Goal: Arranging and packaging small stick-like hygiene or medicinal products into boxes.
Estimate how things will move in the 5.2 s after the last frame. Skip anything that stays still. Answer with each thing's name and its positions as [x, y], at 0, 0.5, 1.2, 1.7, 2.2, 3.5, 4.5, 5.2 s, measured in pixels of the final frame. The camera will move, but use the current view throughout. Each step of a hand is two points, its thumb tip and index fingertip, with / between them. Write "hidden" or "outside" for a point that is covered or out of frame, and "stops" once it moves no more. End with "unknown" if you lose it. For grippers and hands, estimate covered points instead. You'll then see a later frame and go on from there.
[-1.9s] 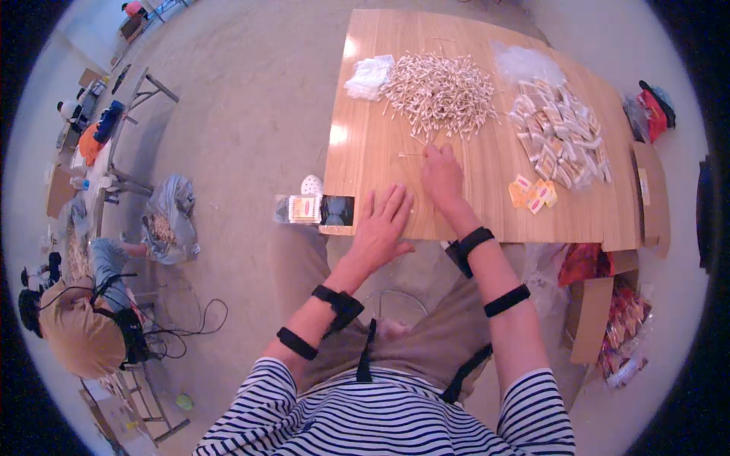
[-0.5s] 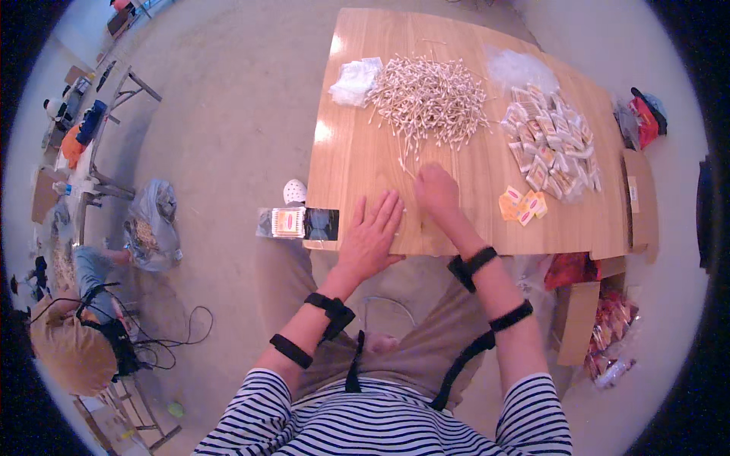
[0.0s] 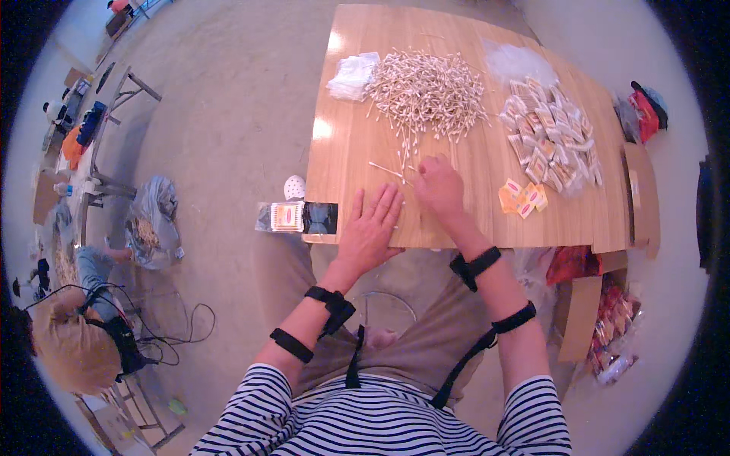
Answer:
right hand: [420, 177]/[424, 172] [431, 149]/[440, 150] [432, 159]/[438, 160] [423, 189]/[422, 186] [407, 184]/[411, 179] [405, 185]/[408, 180] [431, 170]/[434, 172] [405, 163]/[406, 160]

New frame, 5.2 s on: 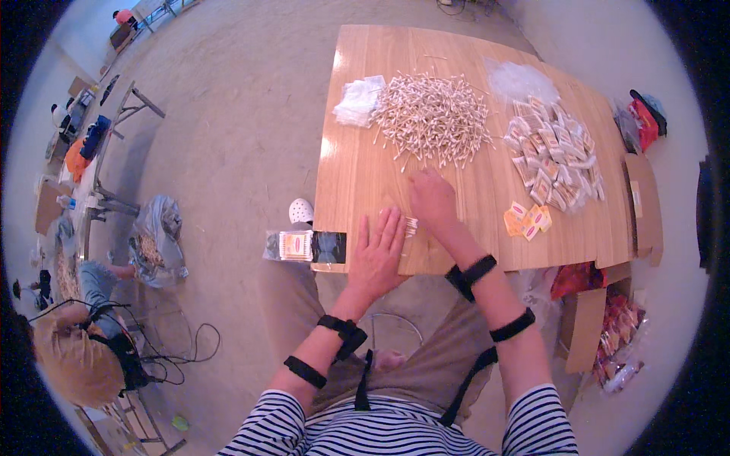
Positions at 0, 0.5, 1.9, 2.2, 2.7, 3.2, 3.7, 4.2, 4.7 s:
right hand: [412, 189]/[413, 185] [425, 196]/[425, 193] [414, 200]/[418, 199] [416, 182]/[423, 180] [418, 179]/[418, 176] [414, 203]/[414, 201] [389, 165]/[387, 159] [422, 202]/[421, 197] [428, 189]/[426, 186]

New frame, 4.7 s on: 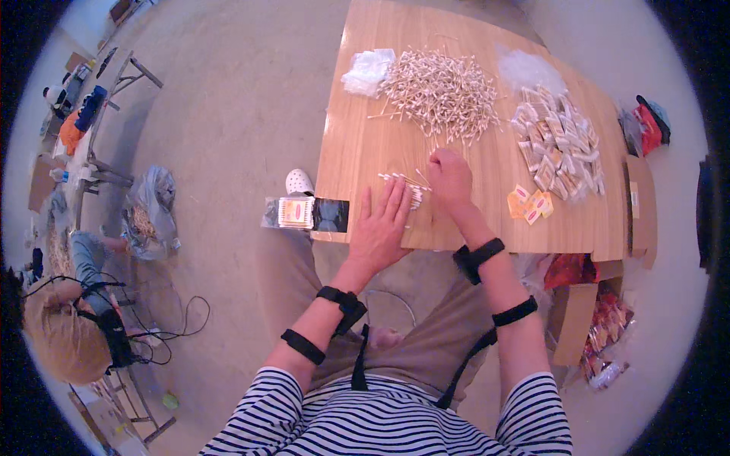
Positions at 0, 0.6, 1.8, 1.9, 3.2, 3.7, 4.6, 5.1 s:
bunch of cotton swabs: [413, 194] [410, 193] [407, 198] [407, 198] [399, 210] [397, 213] stops
left hand: [410, 250]/[408, 190] [409, 249]/[406, 189] [401, 248]/[400, 191] [402, 248]/[399, 191] [390, 250]/[391, 182] [390, 246]/[389, 191] [379, 251]/[373, 195] [383, 257]/[386, 203]
right hand: [432, 165]/[429, 162] [438, 191]/[438, 184] [397, 231]/[422, 187] [396, 232]/[420, 188] [388, 239]/[403, 187] [391, 250]/[417, 194] [390, 242]/[404, 190] [392, 236]/[404, 189]

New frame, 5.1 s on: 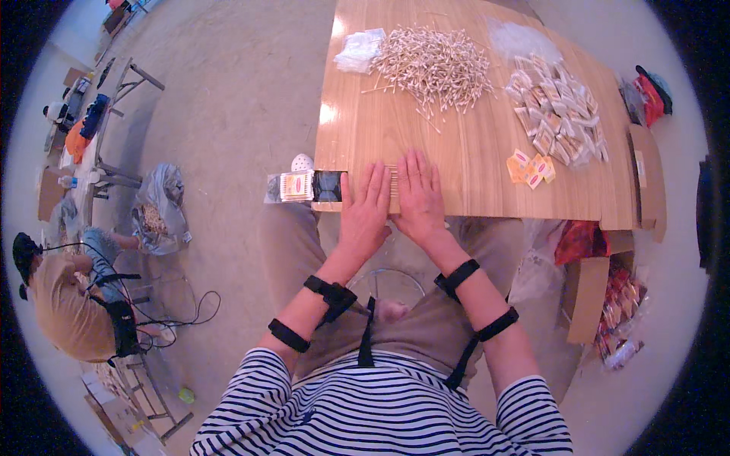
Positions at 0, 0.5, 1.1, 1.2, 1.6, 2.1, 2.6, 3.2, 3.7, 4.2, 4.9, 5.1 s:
left hand: [387, 230]/[386, 173] [384, 233]/[388, 185] [391, 231]/[387, 177] [391, 229]/[387, 175] [387, 228]/[387, 174] [380, 238]/[374, 192] [384, 234]/[377, 191] [384, 231]/[377, 187] [382, 229]/[376, 185] [380, 225]/[375, 183] [377, 221]/[375, 181] [379, 219]/[375, 176]

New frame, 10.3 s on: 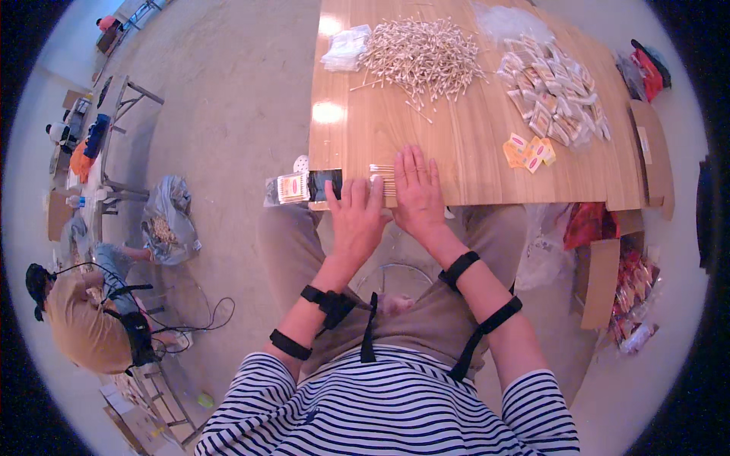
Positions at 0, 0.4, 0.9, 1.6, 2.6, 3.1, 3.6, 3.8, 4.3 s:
left hand: [387, 220]/[379, 180] [388, 215]/[381, 177] [370, 185]/[373, 177] [371, 180]/[363, 169] [376, 208]/[381, 164] [374, 207]/[381, 163] [383, 208]/[384, 164] [377, 206]/[383, 169] [382, 205]/[385, 170]

